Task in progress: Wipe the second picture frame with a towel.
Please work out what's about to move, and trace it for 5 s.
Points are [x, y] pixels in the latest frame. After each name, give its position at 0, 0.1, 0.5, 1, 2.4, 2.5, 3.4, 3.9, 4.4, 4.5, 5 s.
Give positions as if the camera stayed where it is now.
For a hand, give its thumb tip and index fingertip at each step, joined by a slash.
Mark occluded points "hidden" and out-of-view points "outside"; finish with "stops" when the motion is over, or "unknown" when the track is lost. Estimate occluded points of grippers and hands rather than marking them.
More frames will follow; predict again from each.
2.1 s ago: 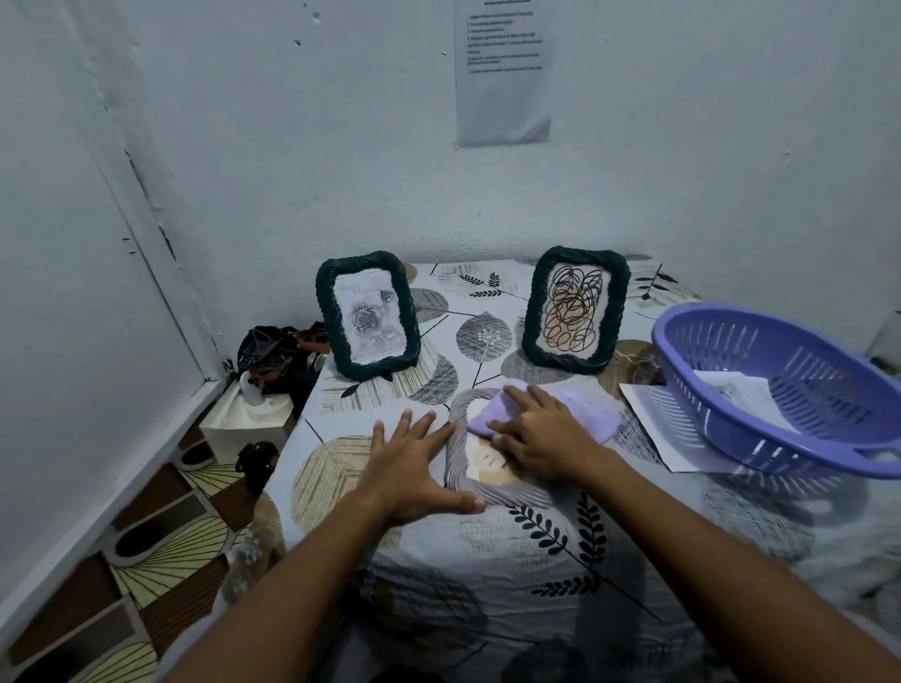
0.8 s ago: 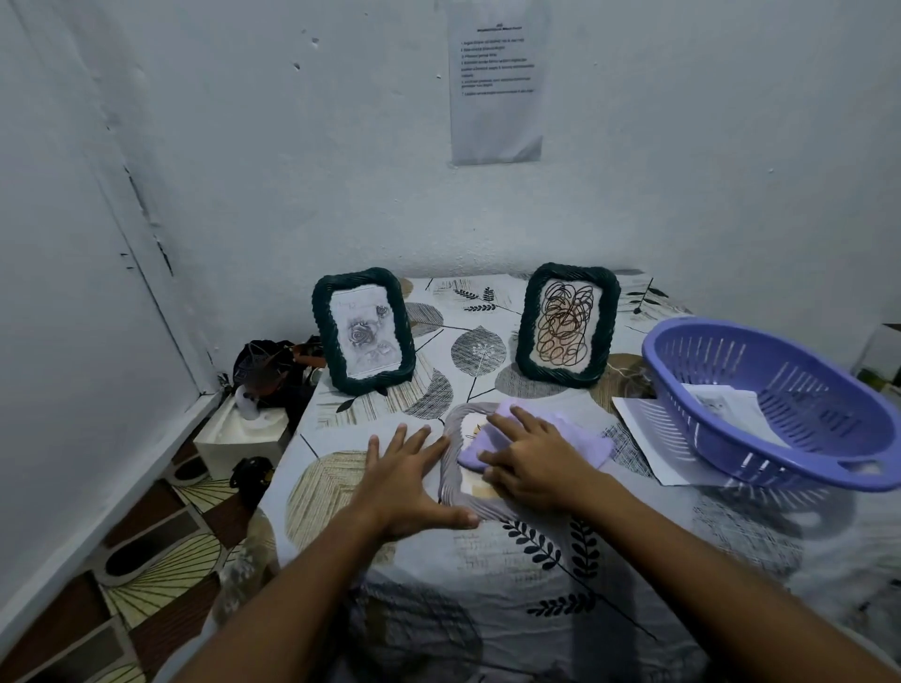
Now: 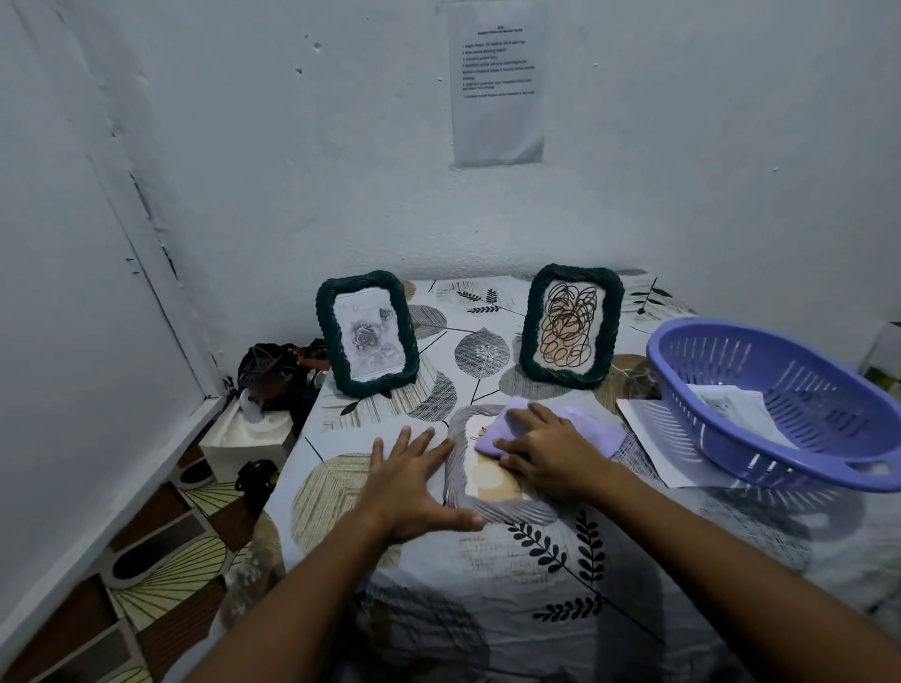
purple towel: [552, 428] [548, 441] [565, 428] [569, 438] [560, 457] [559, 457] [548, 457] [545, 436] stops
right hand: [502, 455]/[493, 442] [508, 477]/[496, 460] [521, 454]/[511, 442] [528, 466]/[515, 459] [513, 491]/[495, 431] [514, 489]/[497, 429] [490, 476]/[487, 401] [475, 473]/[462, 451] [485, 471]/[479, 457] [483, 471]/[479, 459] [482, 480]/[468, 467]

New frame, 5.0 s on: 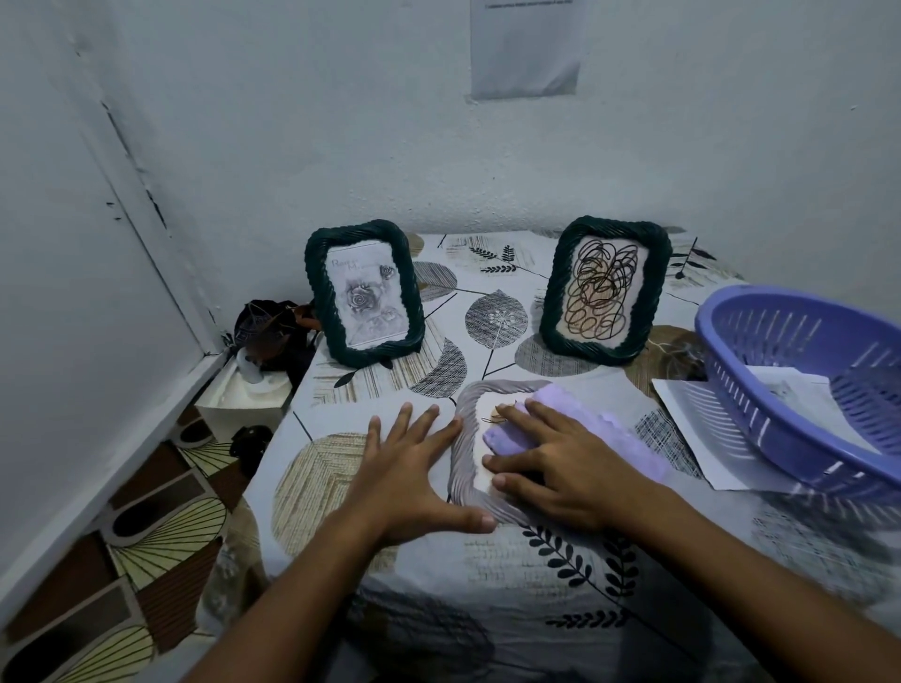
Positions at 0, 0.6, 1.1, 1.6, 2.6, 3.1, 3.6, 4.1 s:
purple towel: [577, 430] [576, 432] [574, 432] [574, 431] [586, 436] [575, 431] [571, 400] [589, 409]
right hand: [494, 477]/[478, 456] [484, 479]/[475, 442] [474, 477]/[469, 446] [472, 473]/[466, 441] [483, 456]/[481, 425] [505, 463]/[505, 416] [490, 423]/[506, 387] [515, 434]/[520, 399]

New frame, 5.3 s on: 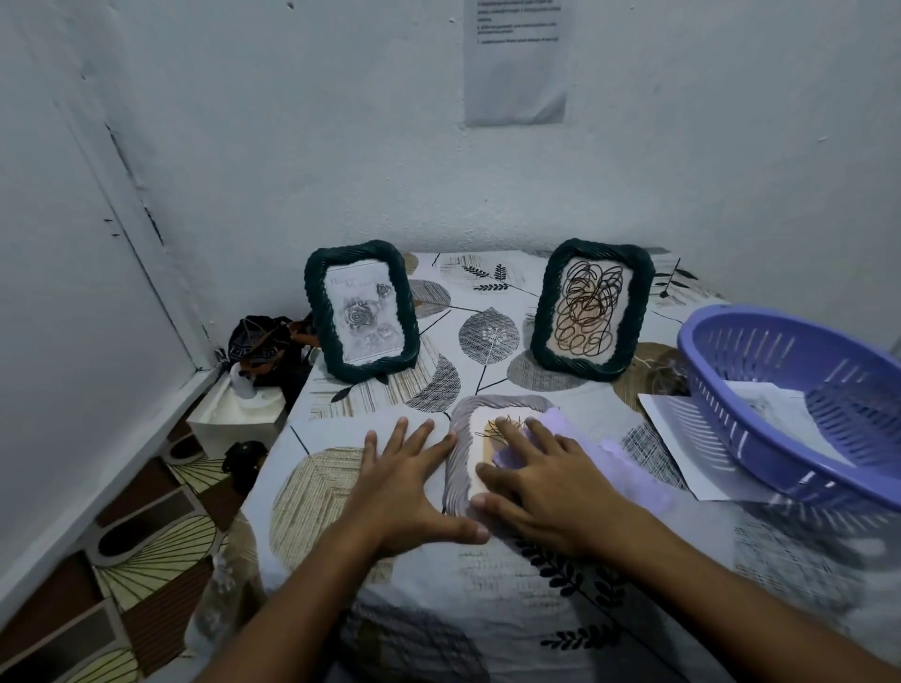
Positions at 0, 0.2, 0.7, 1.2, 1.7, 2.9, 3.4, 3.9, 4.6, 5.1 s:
purple towel: [584, 459] [583, 460] [582, 458] [569, 459] [570, 457] [542, 498] [548, 492] [550, 492] [553, 487] [554, 482]
right hand: [478, 493]/[478, 464] [478, 487]/[476, 461] [492, 494]/[489, 465] [461, 503]/[476, 489] [482, 491]/[472, 483] [470, 457]/[471, 449] [483, 468]/[469, 460] [476, 478]/[470, 468] [469, 483]/[459, 453] [477, 473]/[471, 447]

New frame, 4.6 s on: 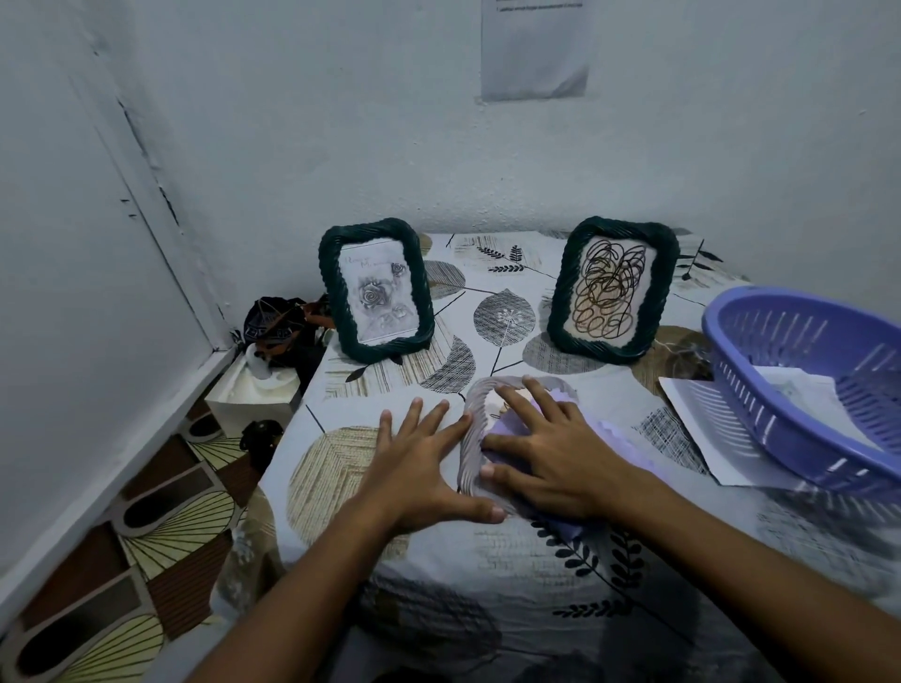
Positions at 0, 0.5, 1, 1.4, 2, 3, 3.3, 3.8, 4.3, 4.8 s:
purple towel: [570, 469] [572, 463] [578, 437] [558, 416] [577, 397] [545, 417] [543, 430] [546, 448] [542, 450] [382, 447]
left hand: [504, 512]/[472, 404] [502, 511]/[471, 405] [501, 513]/[472, 404] [502, 514]/[470, 405] [501, 515]/[470, 405] [501, 517]/[472, 405] [500, 521]/[470, 405] [481, 516]/[469, 405] [493, 456]/[484, 389] [349, 402]/[362, 390]
right hand: [484, 463]/[474, 434] [494, 453]/[486, 428] [527, 475]/[514, 420] [499, 449]/[488, 405] [530, 399]/[518, 379] [475, 400]/[483, 393] [498, 444]/[489, 418] [519, 532]/[526, 474] [560, 367]/[540, 404] [425, 393]/[427, 404]

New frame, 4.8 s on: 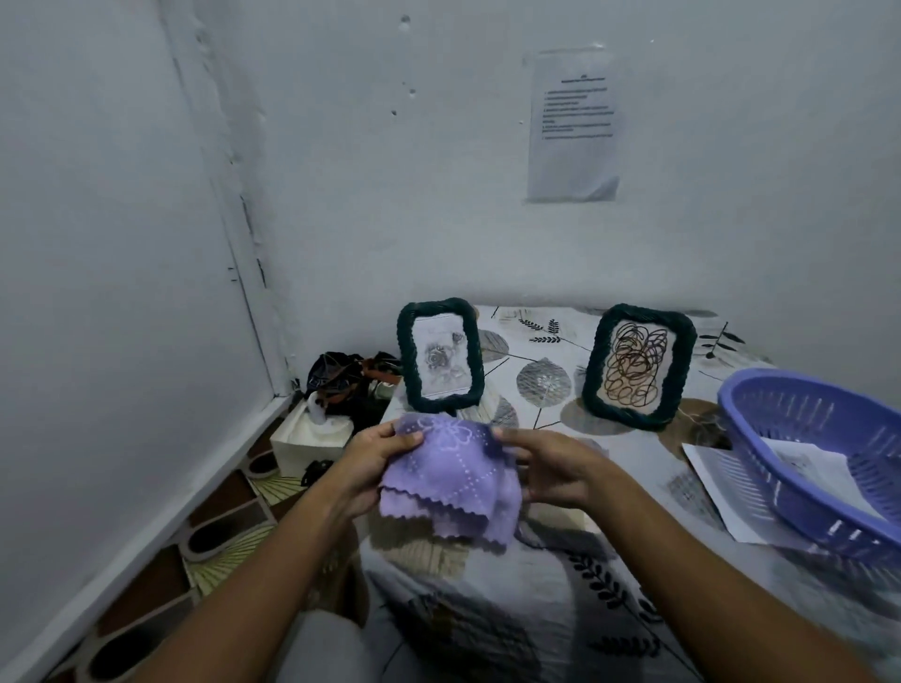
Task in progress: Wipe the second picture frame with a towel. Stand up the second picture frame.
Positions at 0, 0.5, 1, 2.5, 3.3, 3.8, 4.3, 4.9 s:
purple towel: [450, 479] [409, 484] [401, 482] stops
gray picture frame with flower print: [552, 493] [552, 493] [552, 493] [560, 445] [554, 419] [537, 353] stops
left hand: [426, 442]/[431, 434] [382, 444]/[378, 457] [500, 445]/[490, 440] [502, 418]/[527, 434] [527, 413]/[506, 414] [571, 413]/[474, 374] [569, 401]/[483, 379] [565, 399]/[486, 375]
right hand: [486, 438]/[485, 448] [452, 449]/[467, 433] [594, 451]/[597, 456] [607, 445]/[603, 423] [601, 342]/[598, 368] [571, 291]/[572, 312] [558, 302]/[562, 314] [557, 304]/[556, 316]

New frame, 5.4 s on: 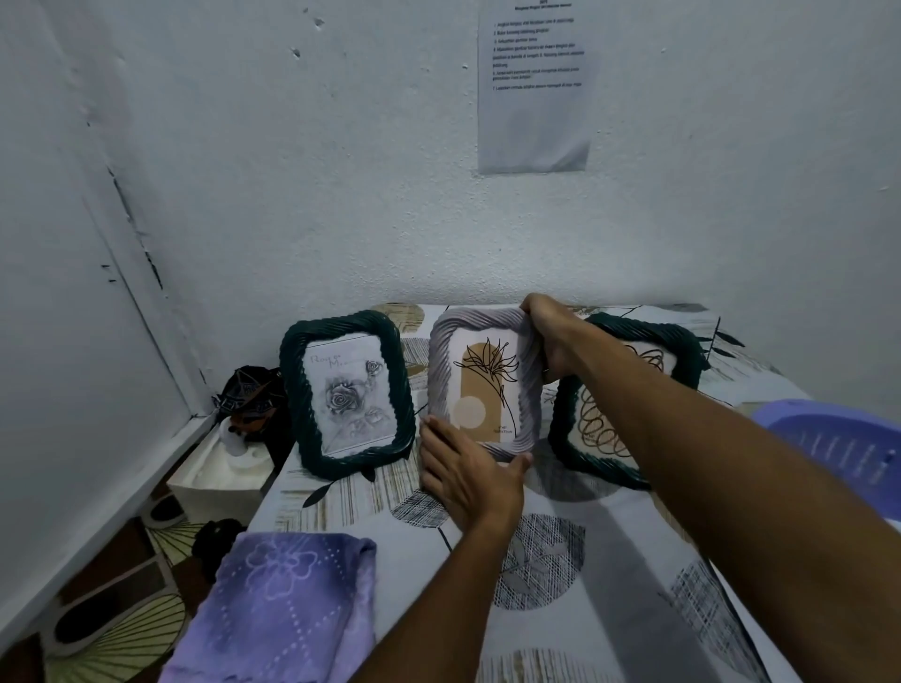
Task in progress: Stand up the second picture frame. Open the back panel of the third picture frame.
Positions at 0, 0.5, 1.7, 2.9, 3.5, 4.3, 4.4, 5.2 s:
green picture frame with scribble drawing: [624, 403] [624, 403] [628, 405] [547, 459] [492, 483] [507, 614] [509, 617] [504, 623]
left hand: [531, 447]/[423, 417] [533, 453]/[426, 415] [667, 494]/[549, 421] [551, 602]/[550, 509] [377, 599]/[586, 554] [408, 599]/[421, 624] [413, 601]/[417, 628] [464, 522]/[444, 535]
right hand: [518, 315]/[517, 330] [523, 295]/[526, 314] [694, 349]/[701, 350] [661, 318]/[645, 340] [573, 461]/[570, 444] [574, 571]/[585, 580] [573, 574]/[585, 582] [537, 522]/[556, 532]

